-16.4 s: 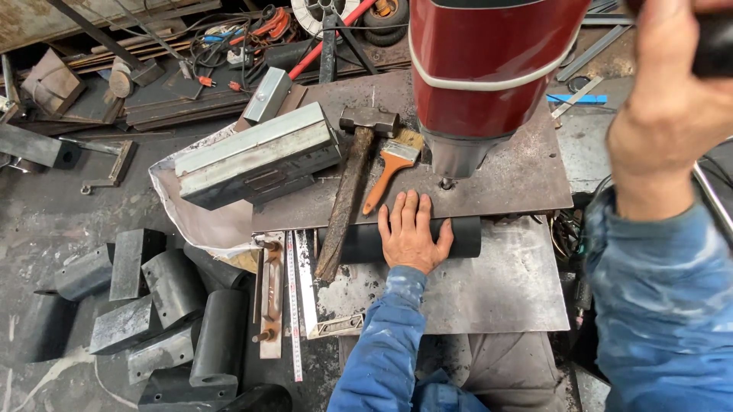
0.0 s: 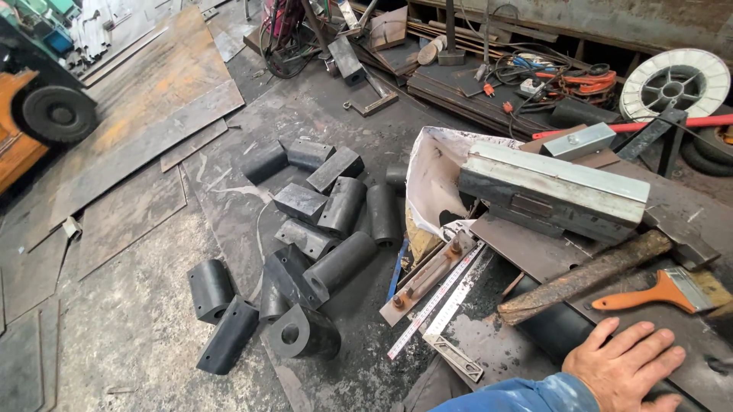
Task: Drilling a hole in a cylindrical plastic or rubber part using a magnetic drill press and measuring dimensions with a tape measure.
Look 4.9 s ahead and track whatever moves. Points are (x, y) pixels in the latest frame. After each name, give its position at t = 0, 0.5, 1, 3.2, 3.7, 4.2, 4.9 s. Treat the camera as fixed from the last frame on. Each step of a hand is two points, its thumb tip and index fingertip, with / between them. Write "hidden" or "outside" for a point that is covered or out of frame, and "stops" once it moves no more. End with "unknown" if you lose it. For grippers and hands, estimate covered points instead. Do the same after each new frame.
left hand: (678, 398)/(672, 355) outside/(665, 370) (635, 389)/(633, 346) (637, 392)/(636, 349) (637, 388)/(635, 345) stops

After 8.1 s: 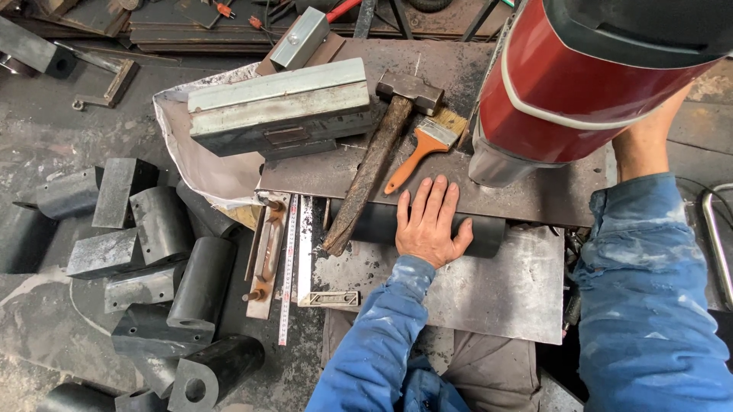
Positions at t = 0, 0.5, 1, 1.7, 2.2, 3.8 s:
right hand: (638, 60)/(653, 43) (635, 60)/(658, 37) (655, 63)/(665, 42) (633, 64)/(657, 41) (642, 58)/(652, 43) (641, 54)/(645, 36)

